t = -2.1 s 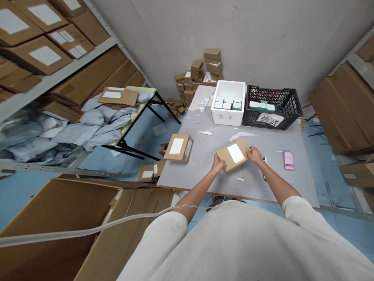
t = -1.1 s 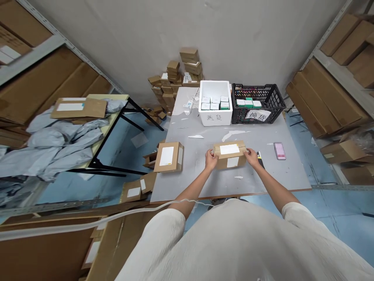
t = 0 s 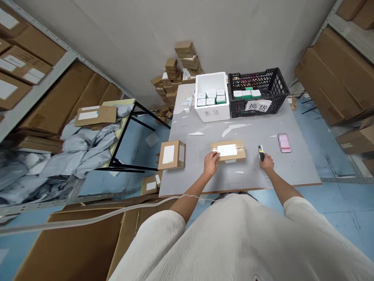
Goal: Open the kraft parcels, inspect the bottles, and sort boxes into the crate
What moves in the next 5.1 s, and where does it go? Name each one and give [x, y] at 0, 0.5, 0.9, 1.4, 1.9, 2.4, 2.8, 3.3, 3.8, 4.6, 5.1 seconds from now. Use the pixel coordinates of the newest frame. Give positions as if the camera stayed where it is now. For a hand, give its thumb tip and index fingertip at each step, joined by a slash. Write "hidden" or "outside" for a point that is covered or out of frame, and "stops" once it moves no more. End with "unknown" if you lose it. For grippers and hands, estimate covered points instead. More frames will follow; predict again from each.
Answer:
black and yellow utility knife: [261, 154] [257, 160] [257, 156] [247, 144] [202, 157] [194, 157] [195, 157] [197, 157] [205, 155] [244, 150] [251, 147]
left hand: [217, 159]/[221, 154] [217, 159]/[221, 154] [217, 160]/[222, 154] [217, 160]/[222, 155] [218, 164]/[224, 158] [217, 164]/[224, 157] [217, 164]/[224, 157] [217, 164]/[224, 157] [219, 163]/[224, 154] [220, 162]/[223, 153] [231, 159]/[232, 151]
right hand: [261, 161]/[264, 155] [257, 159]/[260, 158] [256, 160]/[261, 156] [256, 144]/[256, 144] [229, 151]/[228, 150] [228, 150]/[228, 149] [228, 149]/[228, 149] [228, 149]/[229, 148] [232, 147]/[233, 147] [258, 146]/[257, 146] [258, 145]/[256, 142]

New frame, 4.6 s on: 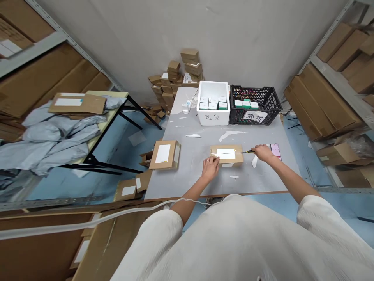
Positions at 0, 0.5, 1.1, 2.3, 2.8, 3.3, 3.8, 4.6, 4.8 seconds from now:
black and yellow utility knife: [250, 151] [250, 148] [248, 153] [247, 159] [245, 158] [244, 158] stops
left hand: [217, 166]/[220, 158] [228, 163]/[229, 156] [229, 165]/[232, 156] [225, 166]/[228, 157] [225, 166]/[229, 156] [225, 167]/[228, 157] [226, 166]/[229, 156] [228, 156]/[231, 150] [228, 157]/[233, 148]
right hand: [254, 152]/[253, 152] [255, 151]/[252, 149] [252, 154]/[251, 155] [245, 161]/[249, 162] stops

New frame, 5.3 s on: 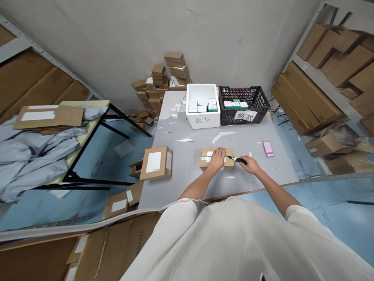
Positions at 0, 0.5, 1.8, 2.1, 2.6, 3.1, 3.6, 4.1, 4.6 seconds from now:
black and yellow utility knife: [238, 159] [238, 158] [224, 151] [225, 154] [230, 148] [230, 149] [236, 152] [235, 152] [236, 156]
right hand: [241, 163]/[239, 159] [241, 162]/[239, 158] [226, 154]/[226, 152] [226, 157]/[227, 156] [230, 151]/[231, 151] [231, 152]/[232, 152] [237, 153]/[238, 156] [238, 152]/[237, 153] [236, 158]/[240, 160]

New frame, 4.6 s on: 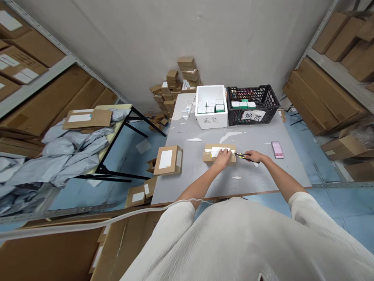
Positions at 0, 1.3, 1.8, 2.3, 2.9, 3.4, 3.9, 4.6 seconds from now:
small kraft parcel with white labels: [220, 153] [220, 153] [221, 153] [220, 154] [222, 155] [228, 159] [226, 151] [228, 158]
black and yellow utility knife: [243, 156] [243, 155] [246, 153] [248, 152] [239, 154] [244, 150] [243, 155] [246, 147]
left hand: [228, 162]/[232, 153] [228, 152]/[231, 143] [228, 152]/[230, 144] [227, 156]/[227, 147] [216, 162]/[210, 151] [220, 153]/[212, 147] [219, 164]/[213, 153] [215, 156]/[211, 149]
right hand: [242, 158]/[246, 160] [244, 159]/[243, 155] [247, 156]/[246, 153] [249, 156]/[249, 153] [238, 156]/[239, 156] [243, 153]/[246, 153] [242, 158]/[244, 158] [245, 150]/[247, 150]

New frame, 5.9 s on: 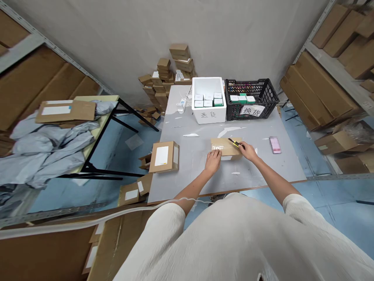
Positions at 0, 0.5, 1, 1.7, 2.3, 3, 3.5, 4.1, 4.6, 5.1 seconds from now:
black and yellow utility knife: [236, 143] [228, 146] [223, 145] [223, 144] [226, 145] [247, 144] [253, 143] [250, 144] [248, 147] [250, 151]
left hand: [218, 160]/[223, 150] [219, 162]/[223, 151] [220, 163]/[224, 151] [219, 163]/[223, 152] [220, 163]/[223, 152] [222, 157]/[222, 150] [230, 157]/[230, 147] stops
right hand: [240, 145]/[238, 144] [229, 148]/[227, 147] [222, 149]/[223, 147] [225, 146]/[224, 146] [229, 146]/[229, 147] [250, 145]/[248, 146] [256, 144]/[255, 145] [253, 146]/[251, 146] [250, 149]/[252, 151] [250, 152]/[252, 155]

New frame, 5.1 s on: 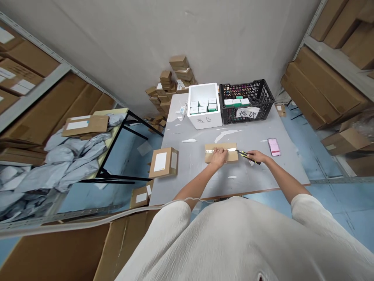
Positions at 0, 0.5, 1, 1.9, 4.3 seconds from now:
small kraft parcel with white labels: [221, 152] [222, 152] [222, 152] [222, 152] [212, 154]
black and yellow utility knife: [245, 155] [246, 150] [246, 153] [251, 145] [227, 145]
left hand: [225, 162]/[227, 153] [227, 159]/[228, 149] [225, 152]/[227, 143] [223, 151]/[227, 144] [212, 165]/[220, 152]
right hand: [245, 156]/[248, 159] [246, 151]/[249, 153] [248, 157]/[246, 152] [251, 150]/[250, 146] [227, 149]/[231, 149]

